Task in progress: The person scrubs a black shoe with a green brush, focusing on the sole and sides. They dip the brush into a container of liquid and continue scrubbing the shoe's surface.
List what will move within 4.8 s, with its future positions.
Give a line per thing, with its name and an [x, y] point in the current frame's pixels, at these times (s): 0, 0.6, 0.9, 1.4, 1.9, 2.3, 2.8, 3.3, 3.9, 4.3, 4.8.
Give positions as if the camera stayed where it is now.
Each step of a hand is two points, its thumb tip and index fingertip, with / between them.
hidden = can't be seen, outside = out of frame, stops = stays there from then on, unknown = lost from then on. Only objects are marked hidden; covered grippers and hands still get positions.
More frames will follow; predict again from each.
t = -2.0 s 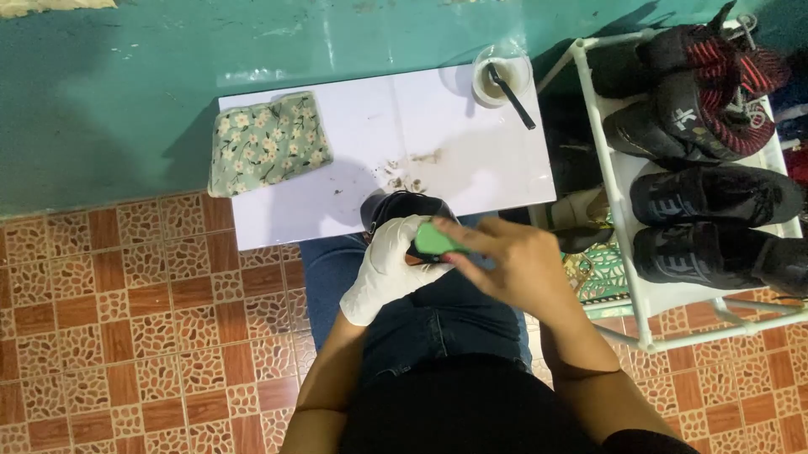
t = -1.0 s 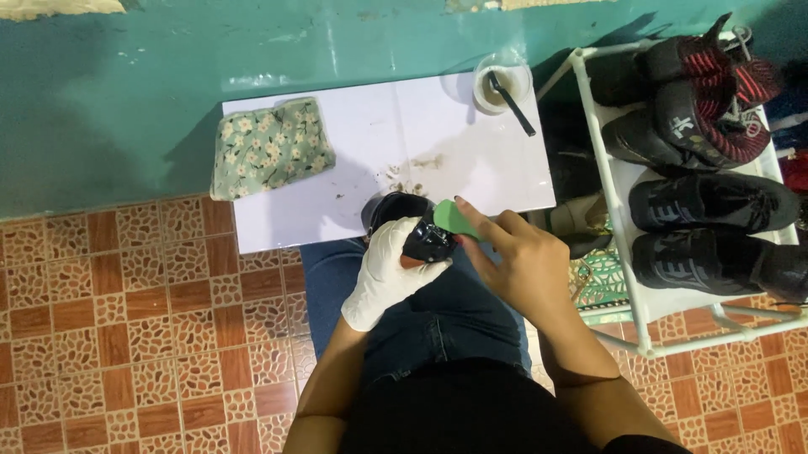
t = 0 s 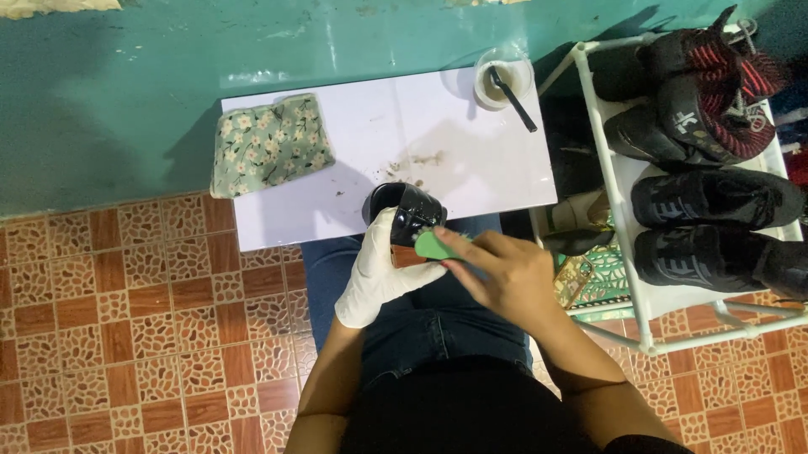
black shoe: [407, 212] [403, 216] [401, 214] [405, 213] [411, 207] [407, 216] [411, 215] [413, 220] [415, 222] [425, 226] [416, 210]
green scrub brush: [434, 245] [443, 232] [444, 225] [425, 250] [426, 252] [433, 246] [422, 261] [465, 220] [452, 227] [459, 207] [438, 239]
left hand: [442, 263]/[416, 211] [409, 255]/[406, 207] [385, 255]/[386, 221] [391, 256]/[380, 212] [402, 243]/[396, 187] [385, 231]/[397, 197] [397, 221]/[393, 204] [406, 228]/[409, 214] [423, 236]/[413, 214] [424, 245]/[413, 225] [431, 249]/[414, 226]
right hand: [453, 260]/[440, 239] [458, 251]/[451, 225] [458, 244]/[454, 220] [444, 264]/[432, 245] [444, 266]/[430, 246] [447, 261]/[434, 234] [435, 271]/[419, 244] [474, 238]/[474, 206] [459, 250]/[455, 217] [466, 226]/[469, 199] [446, 253]/[438, 219]

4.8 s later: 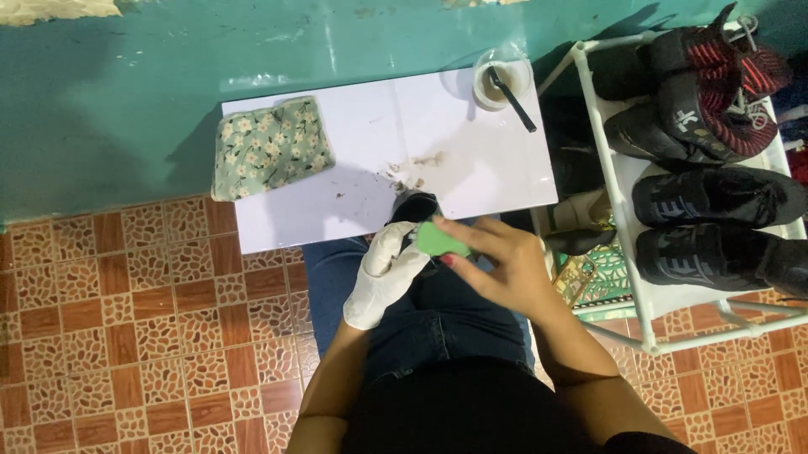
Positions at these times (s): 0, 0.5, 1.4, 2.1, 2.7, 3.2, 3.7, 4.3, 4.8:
black shoe: [415, 212] [421, 227] [392, 226] [386, 225] [402, 217] [406, 215] [400, 229] [398, 225] [386, 201]
green scrub brush: [437, 241] [443, 208] [423, 232] [414, 214] [407, 235] [405, 233] [416, 210] [423, 200] [408, 201]
left hand: [431, 250]/[414, 228] [434, 254]/[418, 230] [306, 219]/[342, 226] [329, 223]/[337, 228] [362, 223]/[361, 221] [370, 222]/[370, 224] [367, 222]/[366, 227] [357, 217]/[357, 220] [337, 203]/[345, 204]
right hand: [445, 256]/[437, 222] [451, 226]/[454, 206] [425, 245]/[417, 213] [422, 234]/[413, 202] [410, 249]/[399, 217] [412, 248]/[396, 218] [421, 228]/[418, 204] [428, 218]/[430, 194] [417, 214]/[407, 192]

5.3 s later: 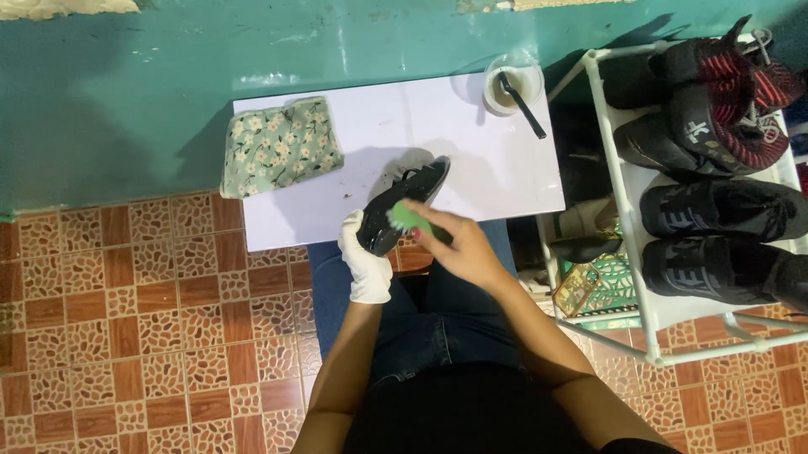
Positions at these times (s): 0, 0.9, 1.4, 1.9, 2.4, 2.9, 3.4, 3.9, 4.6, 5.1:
black shoe: [400, 202] [401, 205] [404, 206] [406, 209] [413, 211] [411, 211] [410, 213] [408, 212] [385, 205] [381, 205]
green scrub brush: [409, 218] [422, 215] [434, 208] [438, 197] [444, 184] [443, 184] [440, 193] [439, 195] [448, 183] [428, 193]
left hand: [354, 211]/[356, 215] [360, 220]/[362, 220] [361, 217]/[363, 217] [368, 213]/[366, 214] [378, 217]/[374, 218] [375, 214]/[370, 220] [373, 213]/[368, 218] [372, 212]/[368, 216] [334, 195]/[339, 196] [326, 195]/[333, 198]
right hand: [409, 230]/[402, 204] [427, 230]/[418, 200] [436, 222]/[430, 194] [442, 214]/[441, 188] [448, 202]/[449, 169] [446, 201]/[445, 173] [443, 209]/[439, 182] [440, 208]/[435, 181] [446, 201]/[446, 177] [433, 205]/[429, 180]

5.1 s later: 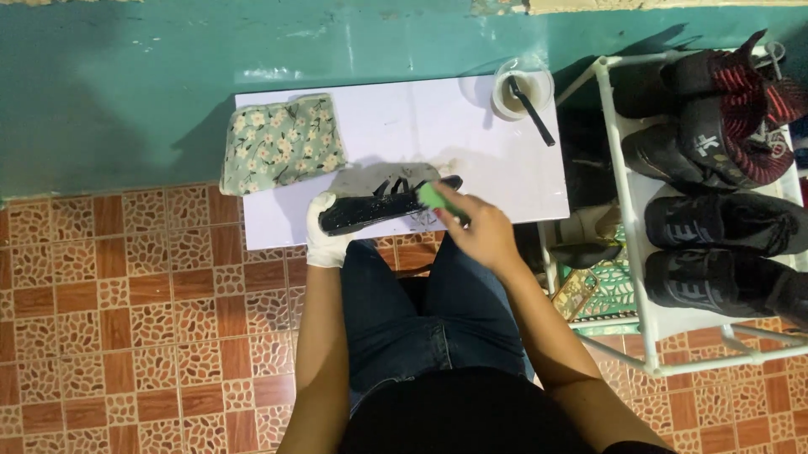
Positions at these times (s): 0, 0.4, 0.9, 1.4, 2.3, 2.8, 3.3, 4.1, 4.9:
green scrub brush: [434, 198] [432, 200] [431, 201] [445, 187] [450, 185] [440, 188] [437, 195] [460, 183] [458, 190]
right hand: [440, 210]/[436, 185] [440, 213]/[439, 188] [437, 216]/[434, 189] [449, 205]/[447, 178] [449, 202]/[449, 177] [444, 206]/[443, 186] [444, 207]/[439, 182] [462, 191]/[461, 168] [459, 202]/[461, 174]

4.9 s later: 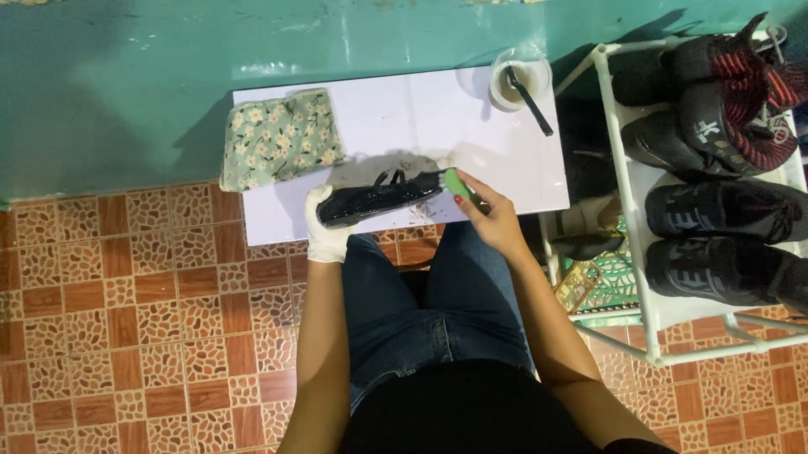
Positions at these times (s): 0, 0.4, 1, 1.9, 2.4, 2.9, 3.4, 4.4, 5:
black shoe: [383, 199] [384, 197] [385, 196] [383, 190] [383, 192] [383, 186] [386, 189] [387, 185] [396, 183]
green scrub brush: [456, 184] [451, 189] [447, 190] [435, 180] [407, 188] [391, 206] [386, 212] [374, 215] [369, 226]
left hand: [329, 189]/[336, 189] [326, 192]/[331, 191] [324, 189]/[333, 187] [319, 180]/[336, 177] [318, 180]/[338, 177] [319, 179]/[337, 177] [321, 179]/[338, 177] [326, 174]/[341, 173] [330, 176]/[344, 174]
right hand: [457, 195]/[459, 168] [451, 200]/[453, 172] [450, 206]/[449, 178] [436, 197]/[435, 165] [412, 207]/[406, 175] [397, 221]/[390, 192] [394, 225]/[383, 199] [384, 234]/[374, 212] [379, 240]/[368, 219]

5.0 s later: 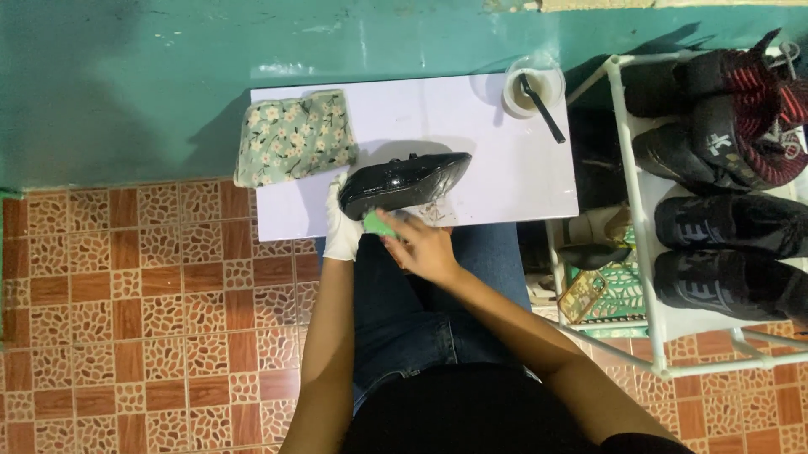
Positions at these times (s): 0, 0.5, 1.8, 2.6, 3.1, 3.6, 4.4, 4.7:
green scrub brush: [377, 223] [377, 223] [368, 223] [362, 225] [360, 212] [366, 209] [378, 219] [377, 221]
right hand: [387, 237]/[377, 216] [388, 235]/[375, 212] [381, 232]/[369, 212] [375, 235]/[362, 217] [375, 226]/[360, 204] [380, 225]/[367, 203] [389, 230]/[377, 210] [393, 232]/[379, 212]

